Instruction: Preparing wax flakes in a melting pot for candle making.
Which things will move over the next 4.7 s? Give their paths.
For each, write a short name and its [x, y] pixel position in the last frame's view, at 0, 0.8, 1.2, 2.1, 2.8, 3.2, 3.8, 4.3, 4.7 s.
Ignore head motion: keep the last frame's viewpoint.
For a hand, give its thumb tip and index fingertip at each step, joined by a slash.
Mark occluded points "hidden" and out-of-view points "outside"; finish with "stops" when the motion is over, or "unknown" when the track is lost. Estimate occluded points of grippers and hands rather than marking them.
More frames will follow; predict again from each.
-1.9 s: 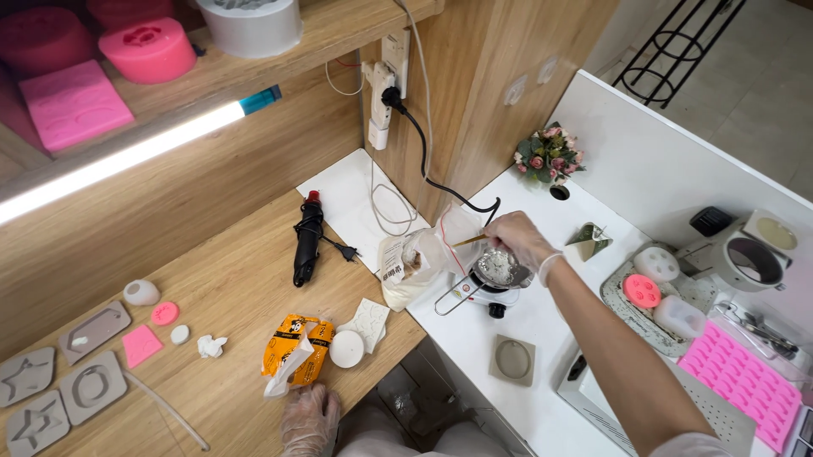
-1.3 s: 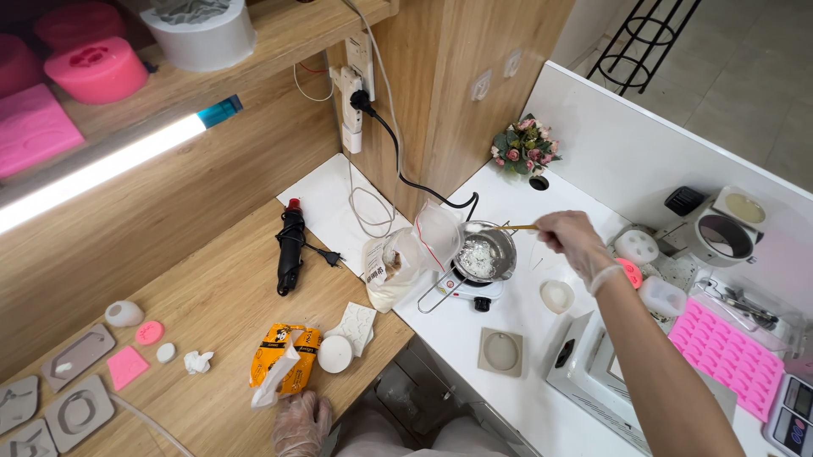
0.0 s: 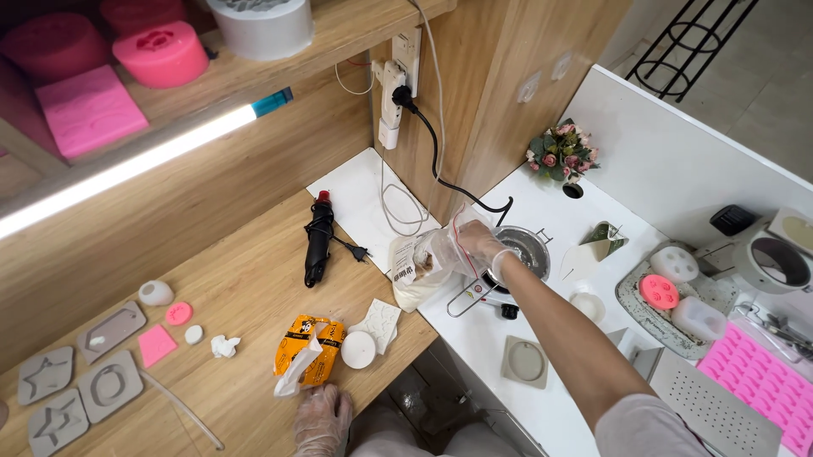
gold metal spoon: hidden [496, 236] [553, 228] [535, 270] [535, 266] [541, 287] [476, 233] [468, 236] [461, 239]
clear zip bag of wax flakes: [428, 264] [428, 264] [428, 264] [428, 264] [428, 264] [428, 264] [441, 253] [427, 267] [428, 265]
left hand: [345, 397]/[334, 402] [347, 395]/[336, 401] [348, 394]/[336, 400] [347, 393]/[336, 398] [347, 393]/[336, 401] [353, 399]/[349, 406] [455, 290]/[428, 222] [426, 295]/[413, 243] [425, 289]/[411, 244]
right hand: [461, 238]/[456, 240] [527, 227]/[521, 228] [592, 227]/[580, 228] [554, 275]/[547, 270] [557, 283]/[551, 272] [553, 308]/[554, 288] [493, 236]/[486, 229] [446, 245]/[444, 247] [477, 230]/[471, 232]

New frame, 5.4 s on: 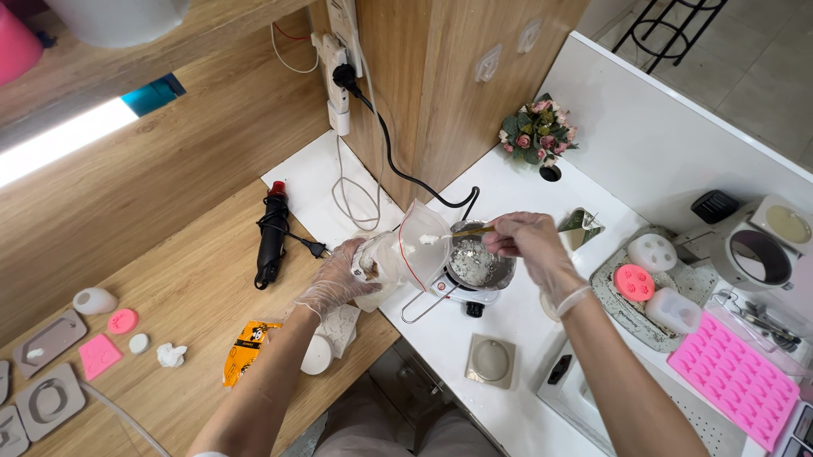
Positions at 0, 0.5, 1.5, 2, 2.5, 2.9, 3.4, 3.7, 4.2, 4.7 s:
gold metal spoon: [462, 234] [500, 263] [459, 245] [440, 236] [506, 225] [510, 249] [479, 246] [461, 245] [433, 243] [511, 233]
right hand: [497, 226]/[492, 225] [524, 274]/[518, 262] [405, 238]/[404, 238] [465, 226]/[461, 226] [536, 222]/[533, 220] [532, 257]/[524, 254] [403, 234]/[401, 235] [408, 237]/[403, 241] [452, 232]/[449, 233] [545, 229]/[538, 228]

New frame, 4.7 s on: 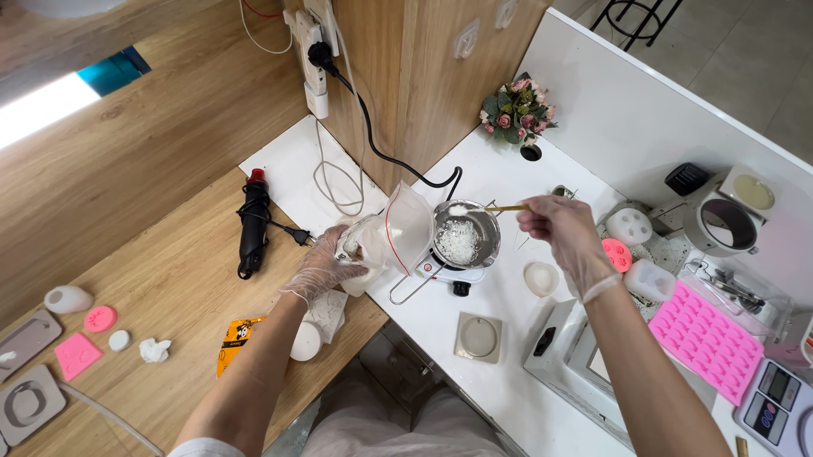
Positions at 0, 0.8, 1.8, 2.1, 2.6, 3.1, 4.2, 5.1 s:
gold metal spoon: [497, 209] hidden [427, 220] [442, 217] [493, 207] [488, 204] [388, 224] [481, 206]
clear zip bag of wax flakes: [385, 239] [372, 247] [384, 241] [385, 239] [384, 239] [381, 236] [368, 246] [376, 241]
right hand: [529, 204]/[523, 203] [392, 223]/[390, 224] [447, 209]/[441, 210] [470, 206]/[463, 207] [524, 199]/[517, 200] [510, 205]/[503, 200] [397, 213]/[390, 219] [509, 195]/[505, 197]

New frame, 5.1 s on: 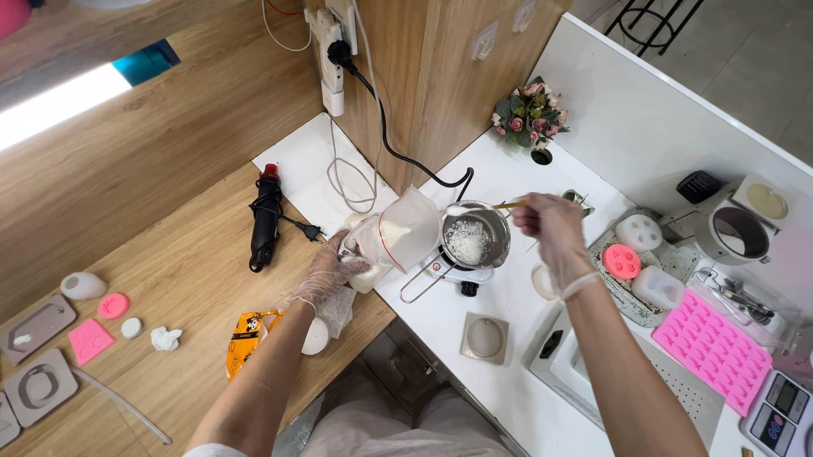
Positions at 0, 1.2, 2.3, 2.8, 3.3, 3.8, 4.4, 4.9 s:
gold metal spoon: [495, 207] [392, 231] [472, 206] [499, 243] [481, 250] [484, 245] [485, 257] [481, 247]
clear zip bag of wax flakes: [387, 239] [375, 249] [390, 239] [389, 240] [393, 238] [399, 237] [373, 229] [255, 239]
left hand: [372, 271]/[351, 234] [372, 271]/[351, 233] [373, 269]/[352, 233] [369, 268]/[347, 231] [367, 277]/[346, 220] [387, 247]/[391, 202] [350, 210]/[357, 213] [201, 201]/[202, 218]
right hand: [524, 197]/[520, 199] [400, 219]/[395, 225] [506, 192]/[500, 196] [519, 253]/[511, 247] [496, 258]/[490, 253] [494, 254]/[487, 248] [498, 273]/[505, 248] [492, 258]/[492, 246]

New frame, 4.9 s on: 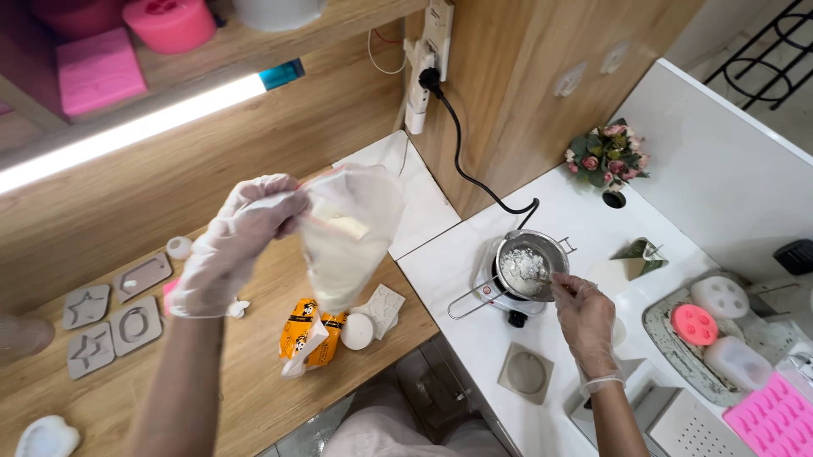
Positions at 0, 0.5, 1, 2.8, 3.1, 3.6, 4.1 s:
clear zip bag of wax flakes: [347, 235] [240, 216] [261, 200] [258, 212] [258, 212] [268, 199] [272, 204]
left hand: [311, 196]/[309, 210] [172, 157]/[177, 166] [220, 193]/[228, 193] outside/[117, 437] [156, 265]/[176, 232] [233, 173]/[236, 180] [243, 175]/[252, 203]

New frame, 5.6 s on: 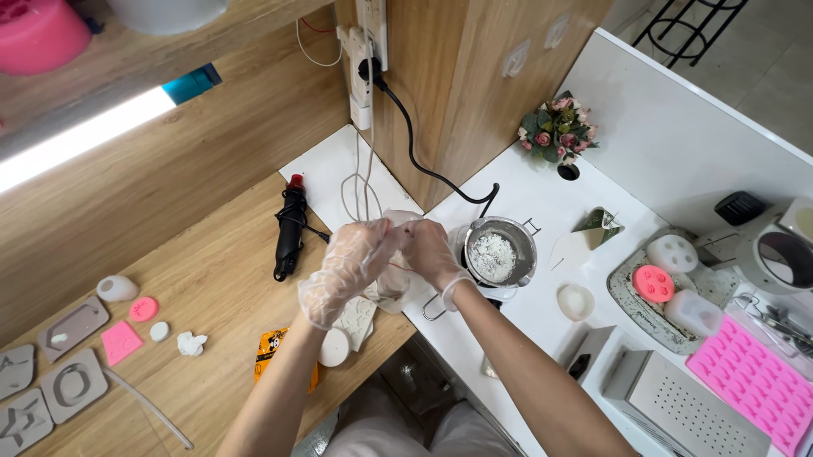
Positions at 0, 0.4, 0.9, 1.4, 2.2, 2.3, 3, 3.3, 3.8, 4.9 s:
gold metal spoon: hidden [421, 233] [470, 226] [552, 229] [436, 237] [440, 236] [470, 229] [530, 223] [517, 263] [445, 237]
clear zip bag of wax flakes: [391, 269] [404, 261] [426, 258] [433, 256] [425, 263] [423, 265] [433, 253] [432, 253] stops
left hand: [403, 241]/[390, 247] [425, 217]/[411, 225] [446, 202]/[430, 219] [449, 200]/[432, 220] [434, 220]/[421, 233] [431, 222]/[420, 232] [423, 218]/[415, 226] [420, 218]/[411, 227] [420, 220]/[411, 231] [423, 225]/[416, 233]
right hand: [402, 240]/[390, 246] [432, 223]/[421, 224] [503, 211]/[492, 214] [591, 228]/[582, 225] [450, 240]/[439, 230] [427, 240]/[420, 239] [506, 211]/[495, 213] [574, 213]/[564, 214] [532, 275]/[526, 277] [472, 220]/[462, 223]

